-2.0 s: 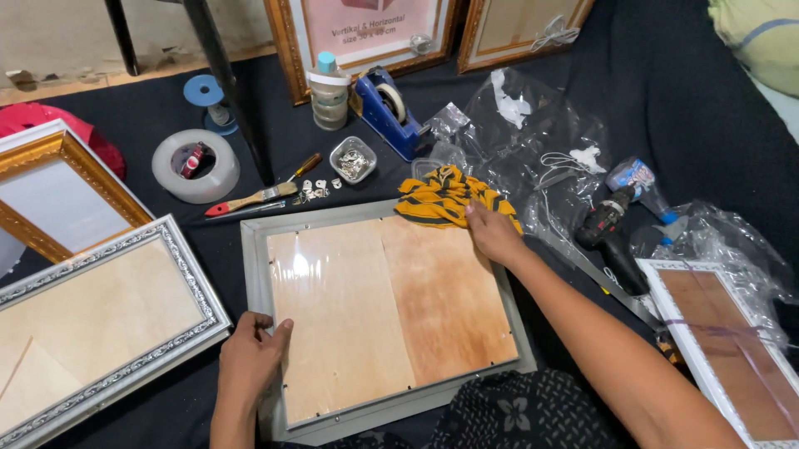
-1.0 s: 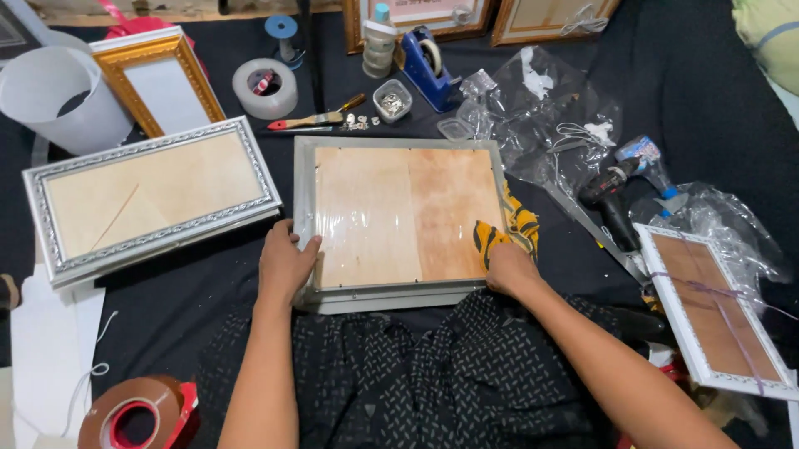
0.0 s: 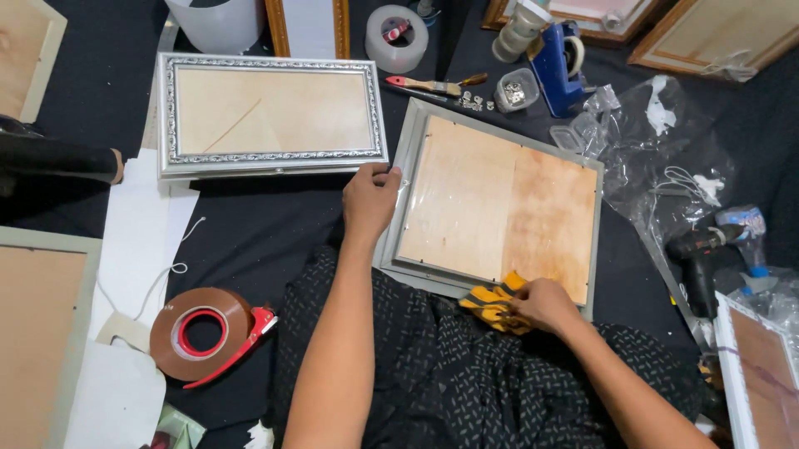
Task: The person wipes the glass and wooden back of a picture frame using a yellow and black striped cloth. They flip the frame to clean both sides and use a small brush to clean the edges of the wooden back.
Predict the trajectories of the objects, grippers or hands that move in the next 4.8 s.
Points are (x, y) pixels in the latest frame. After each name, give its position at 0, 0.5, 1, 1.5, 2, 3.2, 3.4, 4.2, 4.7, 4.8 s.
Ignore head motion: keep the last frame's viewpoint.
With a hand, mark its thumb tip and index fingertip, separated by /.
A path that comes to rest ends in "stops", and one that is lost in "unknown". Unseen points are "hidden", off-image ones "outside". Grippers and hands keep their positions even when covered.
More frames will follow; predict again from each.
yellow and black striped cloth: (496, 306) (485, 303) (531, 310) (434, 285) (568, 309) (558, 298) (579, 259) (521, 240) (513, 219) (513, 216)
left hand: (395, 170)/(383, 168) (410, 178)/(399, 176) (422, 174)/(409, 173) (414, 182)/(400, 180) (420, 186)/(404, 182) (430, 197)/(409, 190) (434, 195)/(409, 183) (505, 239)/(492, 207) (577, 170)/(560, 163) (588, 162)/(572, 163)
right hand: (505, 302)/(514, 305) (398, 273)/(403, 275) (538, 300)/(547, 305) (425, 286)/(427, 284) (639, 285)/(646, 293) (601, 266)/(595, 277) (616, 239)/(610, 241) (525, 205)/(535, 215) (534, 217)/(531, 230) (534, 218)/(530, 229)

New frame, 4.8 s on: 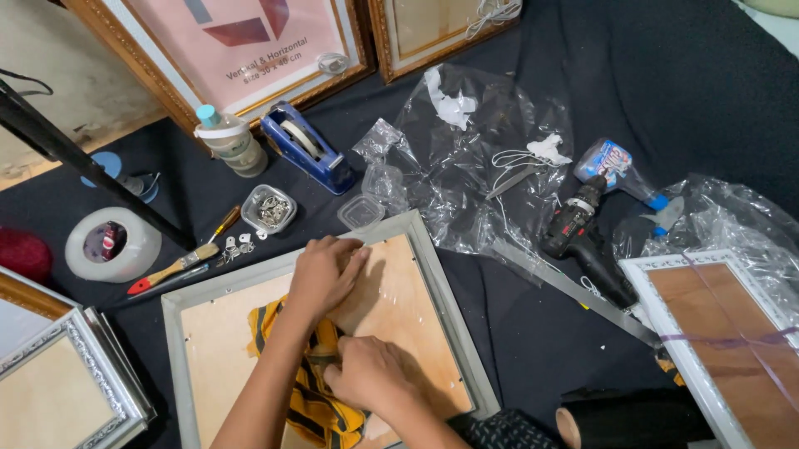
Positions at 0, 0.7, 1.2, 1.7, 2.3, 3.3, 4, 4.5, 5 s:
yellow and black striped cloth: (307, 380) (313, 361) (406, 220) (328, 247) (366, 229) (288, 248) (354, 226) (157, 300) (164, 342)
left hand: (365, 251)/(363, 250) (313, 373)/(286, 346) (402, 241)/(420, 220) (317, 269)/(316, 271) (395, 244)/(390, 239) (318, 263)/(306, 275) (369, 243)/(364, 241) (167, 317)/(168, 314) (191, 373)/(190, 341)
right hand: (331, 367)/(346, 369) (367, 335)/(367, 316) (349, 357)/(370, 299) (349, 342)/(361, 318) (350, 348)/(362, 316) (345, 347)/(358, 324) (353, 346)/(360, 316) (350, 347)/(365, 320) (355, 344)/(370, 317)

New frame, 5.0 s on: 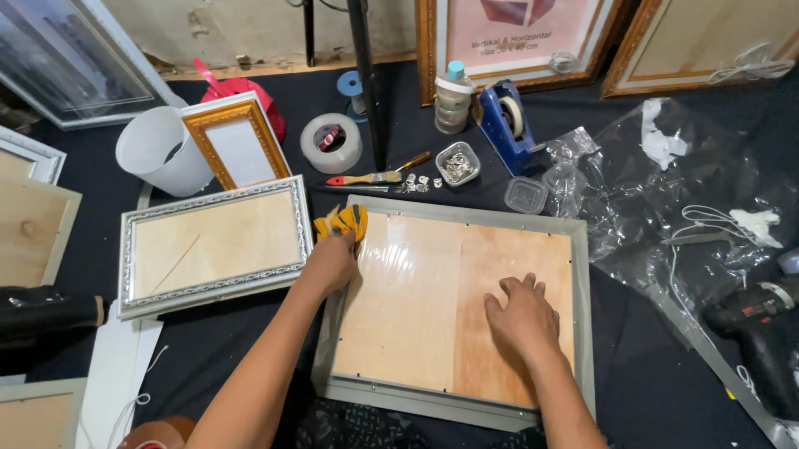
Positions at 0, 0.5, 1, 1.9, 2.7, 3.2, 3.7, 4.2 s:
yellow and black striped cloth: (341, 224) (315, 374) (443, 345) (465, 240) (496, 236) (403, 203) (489, 210) (463, 206)
left hand: (350, 257)/(353, 234) (313, 408)/(320, 412) (423, 344)/(427, 307) (403, 294)/(375, 255) (405, 294)/(376, 253) (404, 292)/(370, 251) (414, 296)/(373, 252) (407, 301)/(365, 251)
right hand: (489, 298)/(503, 285) (493, 306)/(506, 287) (445, 312)/(439, 314) (442, 245)/(476, 228) (494, 207)/(504, 231) (382, 208)/(395, 200) (468, 204)/(476, 220) (457, 213)/(464, 214)

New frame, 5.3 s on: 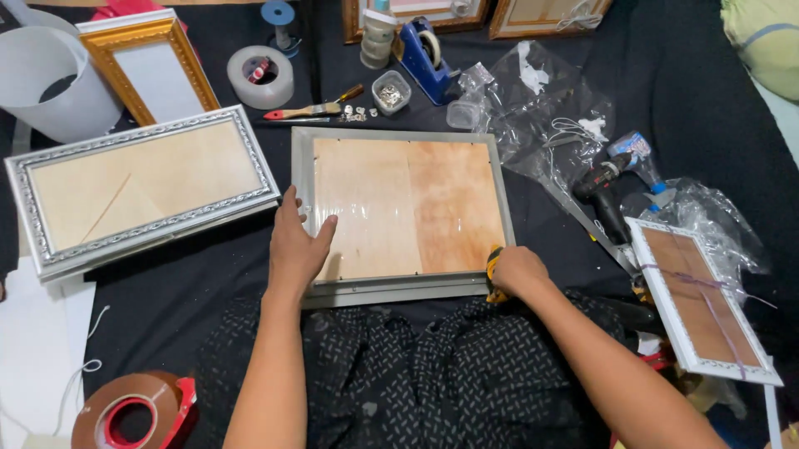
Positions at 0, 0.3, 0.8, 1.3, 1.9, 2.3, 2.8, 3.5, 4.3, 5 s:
yellow and black striped cloth: (496, 274) (408, 283) (468, 298) (304, 266) (305, 271) (415, 251) (435, 250) (429, 266) (485, 289) (405, 278)
left hand: (332, 220)/(290, 192) (306, 216)/(286, 207) (281, 208)/(267, 205) (265, 201)/(259, 201) (263, 188)/(263, 189) (286, 194)/(289, 191) (419, 265)/(418, 222) (415, 258)/(408, 246) (442, 320)/(444, 314) (328, 237)/(299, 220)
right hand: (497, 275)/(506, 269) (394, 293)/(405, 293) (466, 293)/(476, 295) (297, 275)/(305, 263) (323, 291)/(324, 283) (456, 227)/(446, 227) (459, 234)/(450, 231) (459, 256)/(450, 254) (537, 218)/(522, 222) (485, 282)/(465, 217)

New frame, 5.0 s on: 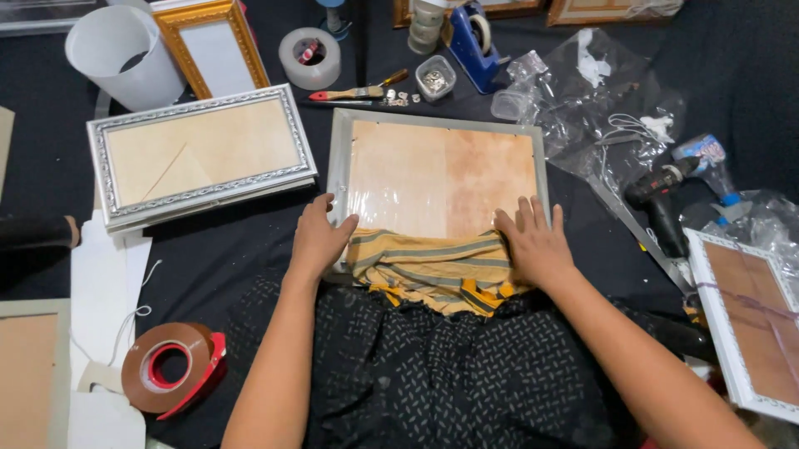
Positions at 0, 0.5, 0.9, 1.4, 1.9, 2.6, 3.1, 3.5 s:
yellow and black striped cloth: (431, 268) (384, 271) (392, 274) (428, 276) (349, 268) (408, 283) (350, 269) (422, 245)
left hand: (356, 219)/(331, 200) (330, 193)/(310, 189) (331, 195)/(307, 189) (337, 190)/(312, 183) (335, 199)/(305, 189) (320, 185)/(298, 181) (304, 173)/(294, 173) (322, 184)/(323, 190)
right hand: (514, 282)/(499, 212) (380, 250)/(355, 214) (432, 288)/(411, 218) (477, 293)/(461, 218) (369, 272)/(347, 214) (405, 289)/(395, 216) (341, 285)/(330, 264) (440, 203)/(439, 196)

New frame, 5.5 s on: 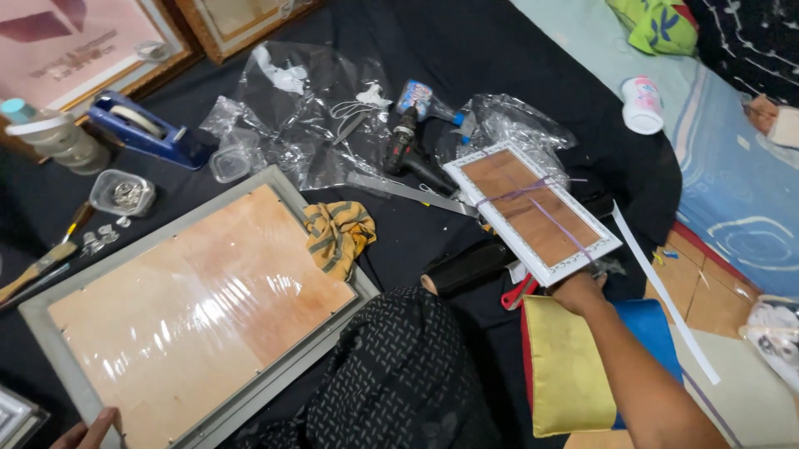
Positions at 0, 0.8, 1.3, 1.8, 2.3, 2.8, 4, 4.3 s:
wide paintbrush with red-tipped handle: hidden hidden (88, 378) (82, 387) (86, 389) (77, 367) (97, 378) (100, 366)
right hand: (544, 282)/(555, 262) (499, 237)/(496, 225) (70, 402)/(74, 383) (70, 397)/(96, 393) (74, 414)/(79, 405) (66, 383)/(75, 366) (89, 393)/(115, 386) (81, 384)/(110, 377)

